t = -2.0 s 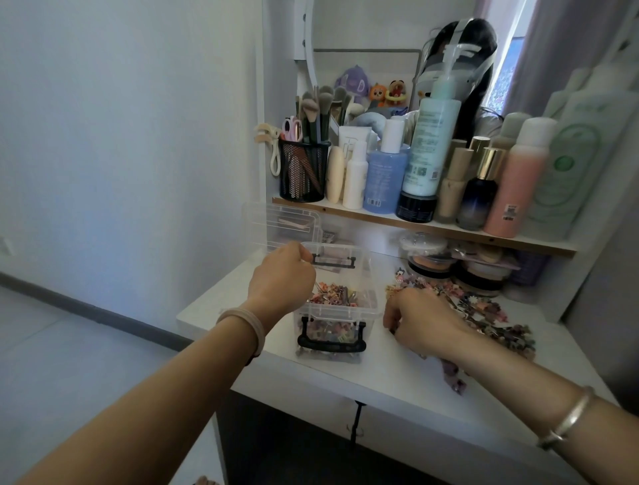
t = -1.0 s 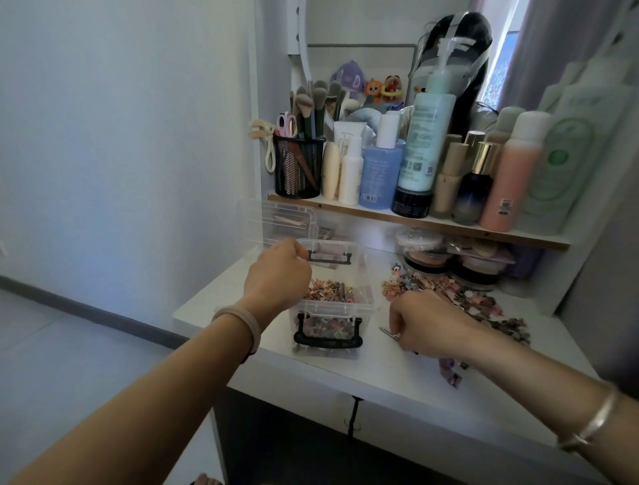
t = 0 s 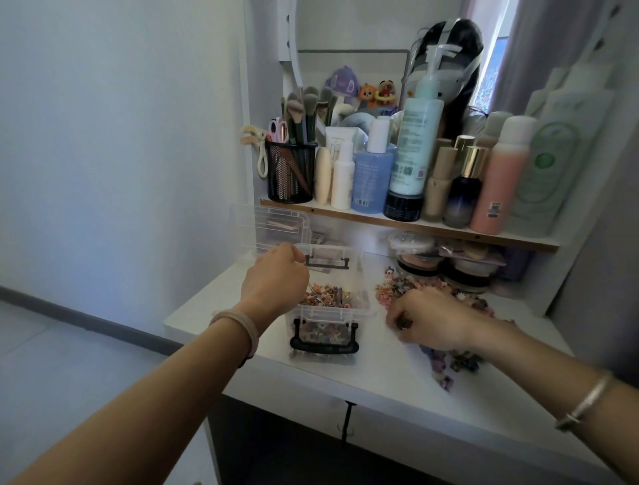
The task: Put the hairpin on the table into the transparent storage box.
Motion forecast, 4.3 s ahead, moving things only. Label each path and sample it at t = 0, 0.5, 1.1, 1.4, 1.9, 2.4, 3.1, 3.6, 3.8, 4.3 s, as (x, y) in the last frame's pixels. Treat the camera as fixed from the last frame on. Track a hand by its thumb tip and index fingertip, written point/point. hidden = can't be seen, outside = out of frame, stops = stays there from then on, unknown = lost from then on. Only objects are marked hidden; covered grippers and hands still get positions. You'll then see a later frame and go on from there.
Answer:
small pink claw clip: hidden hidden hidden (386, 300) (383, 303) (346, 270) hidden hidden hidden hidden
right hand: (400, 326)/(383, 323) (395, 325)/(403, 334) (350, 250)/(344, 247) (369, 259)/(364, 260) (385, 299)/(380, 305) (340, 256)/(336, 248) (383, 305)/(371, 310) (374, 270)/(364, 268) (392, 301)/(377, 301) (331, 256)/(328, 254)

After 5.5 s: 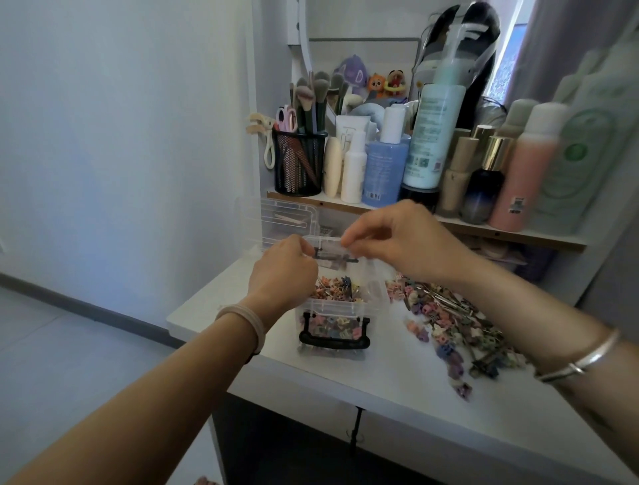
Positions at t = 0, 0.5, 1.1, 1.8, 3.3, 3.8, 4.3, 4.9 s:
transparent storage box with black handles: (337, 289) (326, 282) (325, 281) (329, 282) (319, 282) (314, 281) (322, 284) (322, 284)
small peach claw clip: hidden hidden hidden hidden (384, 306) (384, 306) (384, 306) (332, 264)
left hand: (301, 253)/(314, 246) (288, 250)/(304, 243) (287, 249)/(302, 243) (291, 248)/(308, 242) (284, 249)/(298, 241) (278, 245)/(291, 239) (283, 253)/(301, 246) (292, 251)/(304, 244)
right hand: (343, 242)/(332, 241) (390, 301)/(370, 280) (380, 289)/(371, 284) (364, 274)/(369, 256) (373, 274)/(375, 276) (361, 288)/(361, 298) (360, 270)/(359, 265) (348, 228)/(340, 231)

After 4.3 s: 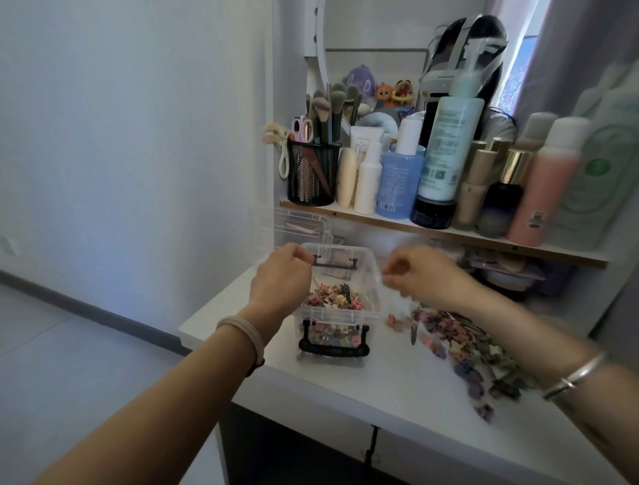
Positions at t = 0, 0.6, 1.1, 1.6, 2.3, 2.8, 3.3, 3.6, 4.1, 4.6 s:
transparent storage box with black handles: (336, 296) (337, 296) (345, 297) (350, 297) (353, 297) (356, 297) (357, 298) (358, 298) (368, 299) (370, 302)
small peach claw clip: (395, 323) (349, 276) hidden hidden hidden hidden hidden hidden hidden hidden
silver alligator hair clip: (413, 331) (413, 331) (413, 331) (413, 331) (413, 331) (408, 336) (393, 263) hidden hidden hidden
left hand: (298, 264)/(316, 257) (307, 262)/(319, 255) (312, 266)/(324, 259) (315, 268)/(329, 262) (317, 268)/(333, 261) (323, 267)/(337, 263) (323, 267)/(338, 263) (323, 268)/(339, 263) (333, 267)/(348, 263) (334, 268)/(347, 263)
right hand: (375, 282)/(374, 277) (366, 241)/(357, 243) (404, 316)/(397, 321) (374, 254)/(370, 248) (409, 275)/(397, 271) (408, 318)/(392, 311) (394, 258)/(389, 248) (413, 297)/(408, 290) (414, 280)/(405, 268) (421, 302)/(408, 292)

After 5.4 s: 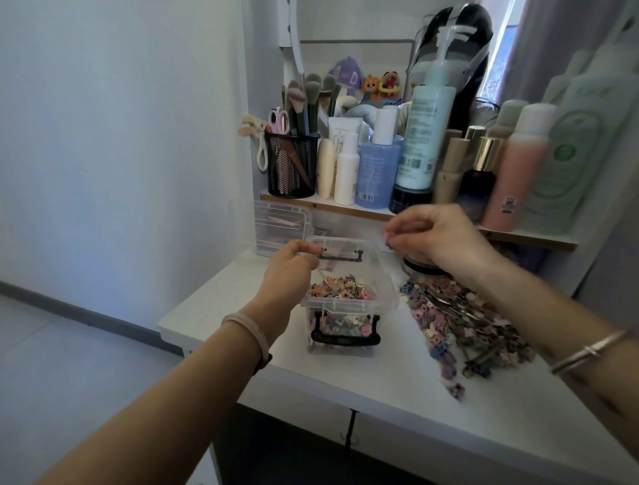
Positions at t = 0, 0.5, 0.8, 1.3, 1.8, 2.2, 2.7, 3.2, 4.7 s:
right hand: (383, 243)/(380, 232) (405, 296)/(390, 296) (394, 264)/(382, 259) (413, 284)/(398, 281) (411, 304)/(395, 308) (392, 234)/(379, 229) (428, 304)/(419, 299) (419, 281)/(414, 268) (372, 245)/(375, 236)

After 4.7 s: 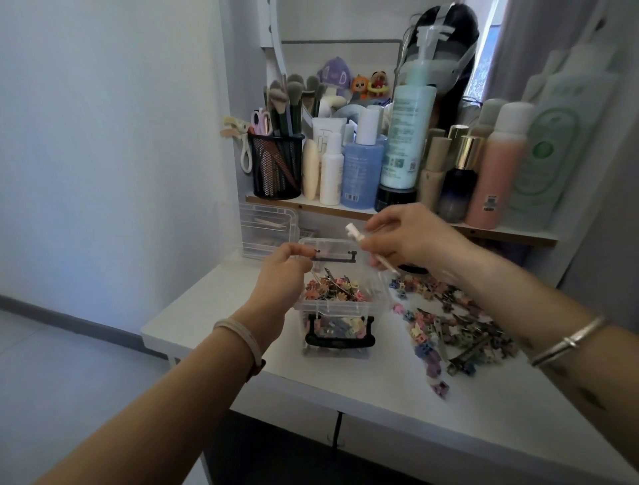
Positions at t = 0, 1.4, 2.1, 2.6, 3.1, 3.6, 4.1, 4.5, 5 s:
transparent storage box with black handles: (339, 289) (342, 290) (313, 287) (323, 289) (334, 293) stops
pale gold alligator hair clip: hidden (438, 334) (438, 334) (438, 334) hidden hidden hidden (339, 260) hidden
left hand: (305, 261)/(318, 255) (308, 263)/(322, 257) (277, 259)/(290, 252) (289, 259)/(300, 252) (299, 261)/(311, 255) stops
right hand: (354, 245)/(358, 236) (361, 228)/(364, 228) (370, 305)/(362, 307) (335, 232)/(339, 235) (404, 323)/(414, 315) (394, 308)/(393, 307) (410, 319)/(399, 306) (350, 243)/(347, 234) (397, 329)/(385, 303)

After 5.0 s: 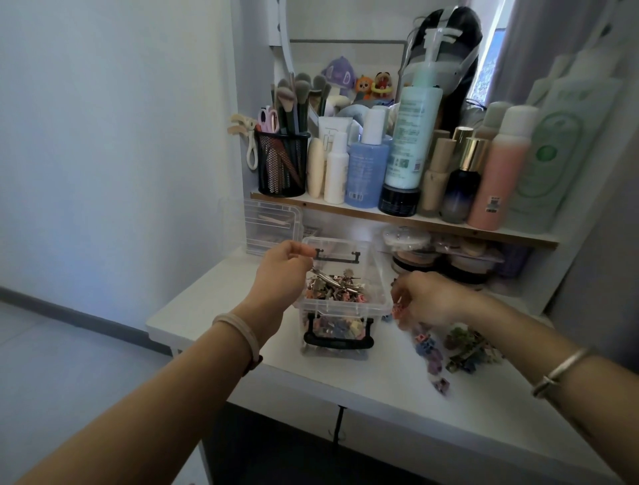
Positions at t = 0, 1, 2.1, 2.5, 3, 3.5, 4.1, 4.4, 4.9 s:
transparent storage box with black handles: (339, 290) (333, 288) (332, 288) (334, 291) (342, 294) (350, 296) stops
small mauve claw clip: hidden hidden (421, 339) (421, 339) (414, 325) (368, 263) hidden hidden hidden
small blue-gray claw clip: hidden hidden (424, 344) (424, 344) (424, 344) (424, 344) (385, 283) (371, 261) hidden
left hand: (305, 258)/(318, 254) (296, 257)/(310, 253) (295, 255)/(308, 251) (299, 257)/(310, 254) (308, 261)/(319, 257) (314, 260)/(326, 257) (319, 261)/(335, 259) stops
right hand: (398, 327)/(387, 301) (394, 317)/(375, 312) (365, 233)/(361, 232) (388, 293)/(382, 284) (410, 319)/(396, 321) (377, 253)/(373, 246) (403, 288)/(394, 283) (366, 254)/(364, 253) (403, 331)/(405, 334)

